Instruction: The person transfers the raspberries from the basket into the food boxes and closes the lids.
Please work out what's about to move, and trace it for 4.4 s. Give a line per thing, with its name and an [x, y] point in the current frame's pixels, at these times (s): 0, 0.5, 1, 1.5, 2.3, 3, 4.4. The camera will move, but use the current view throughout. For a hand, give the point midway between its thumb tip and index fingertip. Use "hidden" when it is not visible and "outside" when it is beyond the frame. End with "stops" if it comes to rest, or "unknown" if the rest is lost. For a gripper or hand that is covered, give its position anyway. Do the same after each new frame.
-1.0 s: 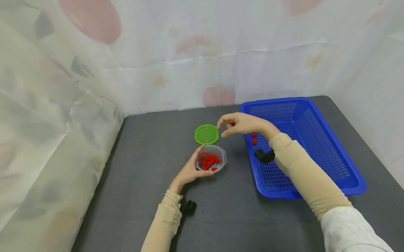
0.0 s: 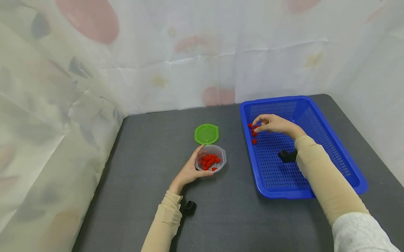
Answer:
red raspberry: [254, 141] [254, 141] [254, 142] [255, 143] [260, 136] [256, 128] [226, 133]
right hand: [250, 129] [253, 138] [252, 142] [253, 144] [257, 136] [252, 129] [223, 133]

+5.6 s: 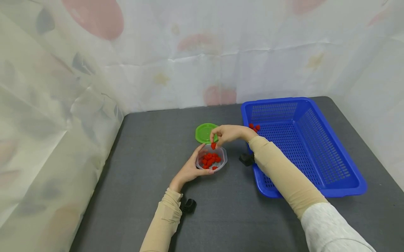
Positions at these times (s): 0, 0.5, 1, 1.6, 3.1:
red raspberry: [213, 146] [215, 152] [215, 153] [219, 157] [219, 157]
right hand: [210, 146] [212, 152] [211, 153] [210, 153] [239, 121]

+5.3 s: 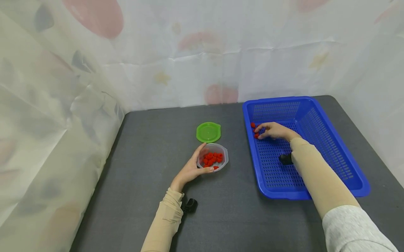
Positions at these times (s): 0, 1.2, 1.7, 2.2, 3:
red raspberry: [256, 136] [260, 136] [261, 131] [258, 124] [236, 124]
right hand: [253, 135] [256, 137] [257, 131] [254, 124] [231, 124]

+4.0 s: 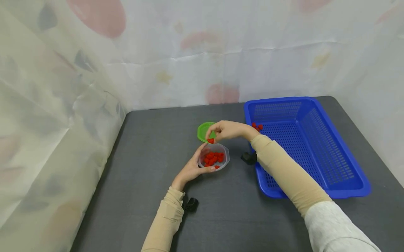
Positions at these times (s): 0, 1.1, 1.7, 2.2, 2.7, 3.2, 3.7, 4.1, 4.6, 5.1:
red raspberry: [211, 141] [217, 152] stops
right hand: [206, 141] [211, 151] [208, 141] [229, 115] [250, 109] [258, 117] [258, 126] [258, 127] [257, 128] [257, 124]

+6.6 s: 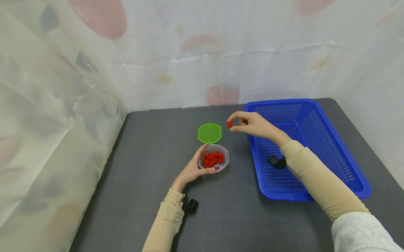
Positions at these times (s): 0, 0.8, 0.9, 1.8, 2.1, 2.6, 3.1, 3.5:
red raspberry: [230, 124] [216, 136] [215, 138] [209, 149] [209, 152] [208, 156] [208, 156] hidden
right hand: [225, 127] [212, 140] [210, 141] [204, 150] [205, 154] [203, 155] [202, 150] [209, 136]

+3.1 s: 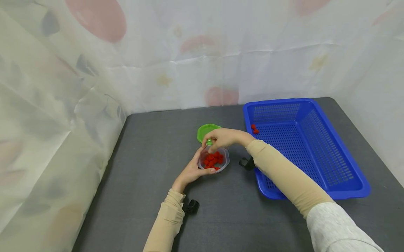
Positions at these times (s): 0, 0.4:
right hand: [202, 150] [209, 137]

